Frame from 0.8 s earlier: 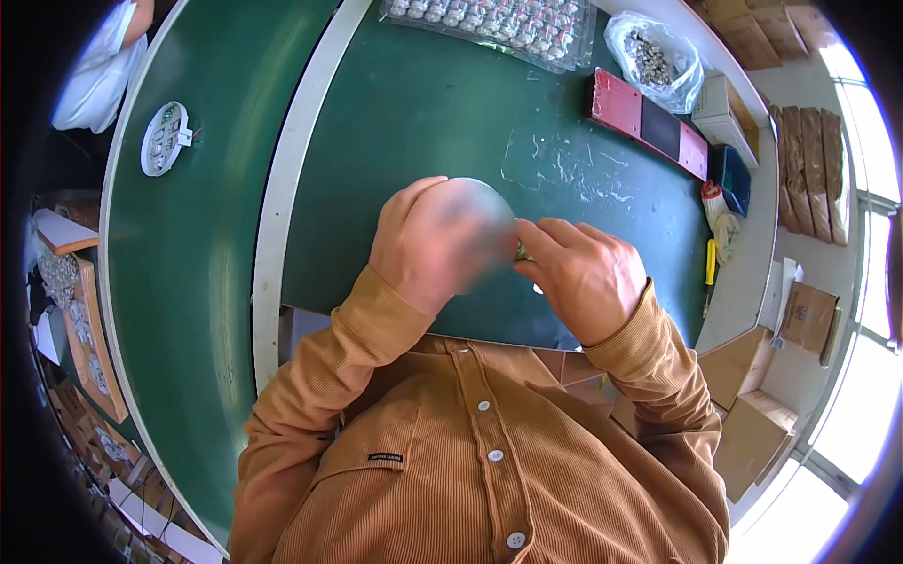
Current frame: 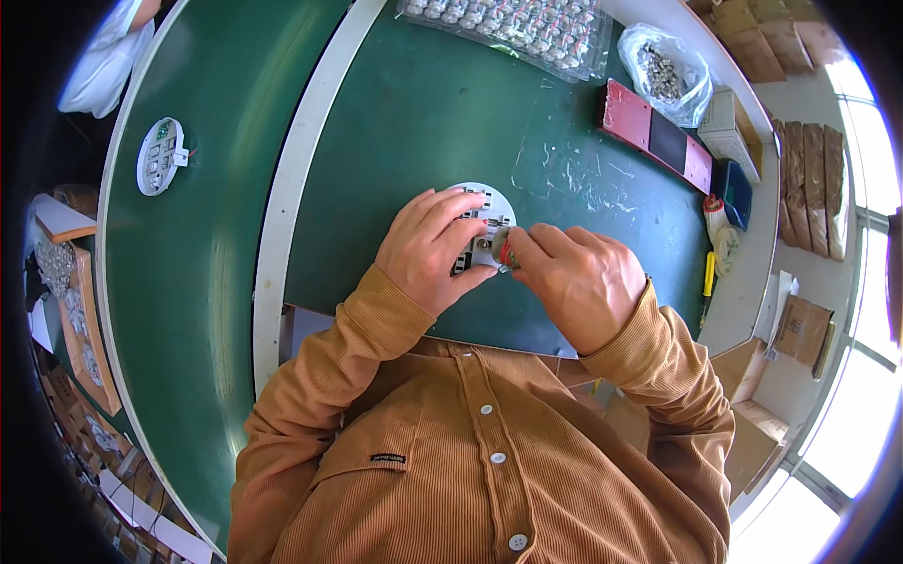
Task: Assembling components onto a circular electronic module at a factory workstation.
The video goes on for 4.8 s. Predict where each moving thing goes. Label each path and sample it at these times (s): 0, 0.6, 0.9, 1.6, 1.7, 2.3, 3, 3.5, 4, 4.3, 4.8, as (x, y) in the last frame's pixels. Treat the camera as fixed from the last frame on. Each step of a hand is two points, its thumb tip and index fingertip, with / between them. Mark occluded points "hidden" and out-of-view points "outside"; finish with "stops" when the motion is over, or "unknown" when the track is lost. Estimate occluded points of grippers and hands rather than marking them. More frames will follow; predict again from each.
round grey electronic module: (473, 228) (480, 198) (482, 202) (487, 211) (487, 211) (478, 202) (492, 198) (480, 170) (499, 186) (497, 187) (519, 169)
glue tube with yellow nozzle: (511, 250) hidden hidden (534, 237) (512, 228) (519, 223) (527, 218) (585, 174) (571, 179) (606, 179) (606, 179)
left hand: (480, 259)/(483, 231) (493, 247)/(499, 206) (486, 243)/(485, 215) (484, 239)/(493, 210) (487, 239)/(494, 206) (485, 232)/(490, 200) (488, 223)/(497, 197) (480, 236)/(487, 184) (496, 222)/(505, 161) (498, 237)/(509, 154) (495, 203)/(489, 207)
right hand: (532, 268)/(529, 244) (490, 237)/(486, 241) (498, 214)/(493, 231) (537, 253)/(537, 235) (534, 240)/(534, 227) (535, 247)/(534, 249) (550, 233)/(545, 209) (509, 209)/(512, 213) (565, 200)/(560, 181) (559, 195)/(570, 155) (566, 162)/(499, 111)

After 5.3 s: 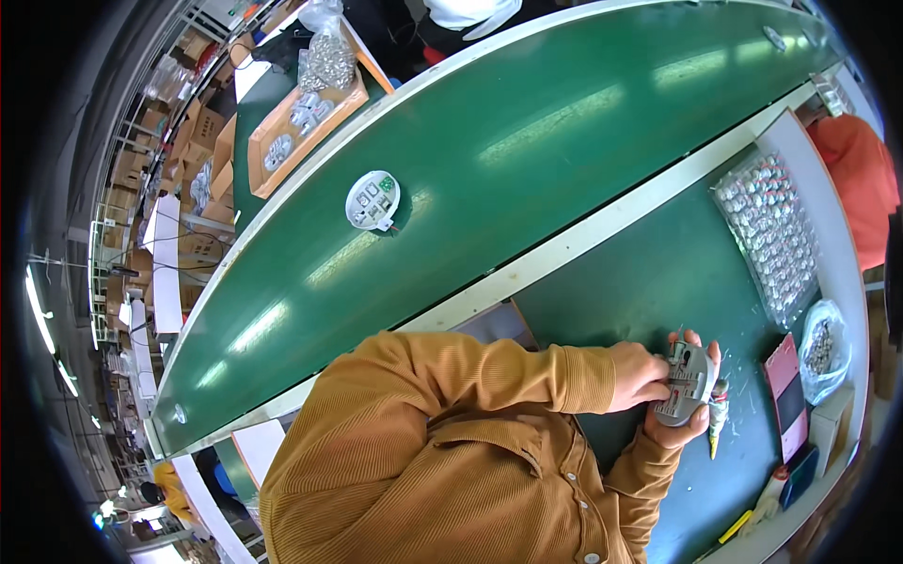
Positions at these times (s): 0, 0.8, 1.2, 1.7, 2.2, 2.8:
left hand: (662, 389)/(649, 390) (657, 387)/(642, 396) (654, 386)/(639, 401) (652, 387)/(641, 392) (643, 384)/(643, 374) (297, 230)/(302, 226)
right hand: (704, 410)/(709, 338) (698, 409)/(706, 334) (693, 407)/(706, 332) (695, 405)/(704, 330) (694, 400)/(703, 327) (716, 391)/(715, 320)

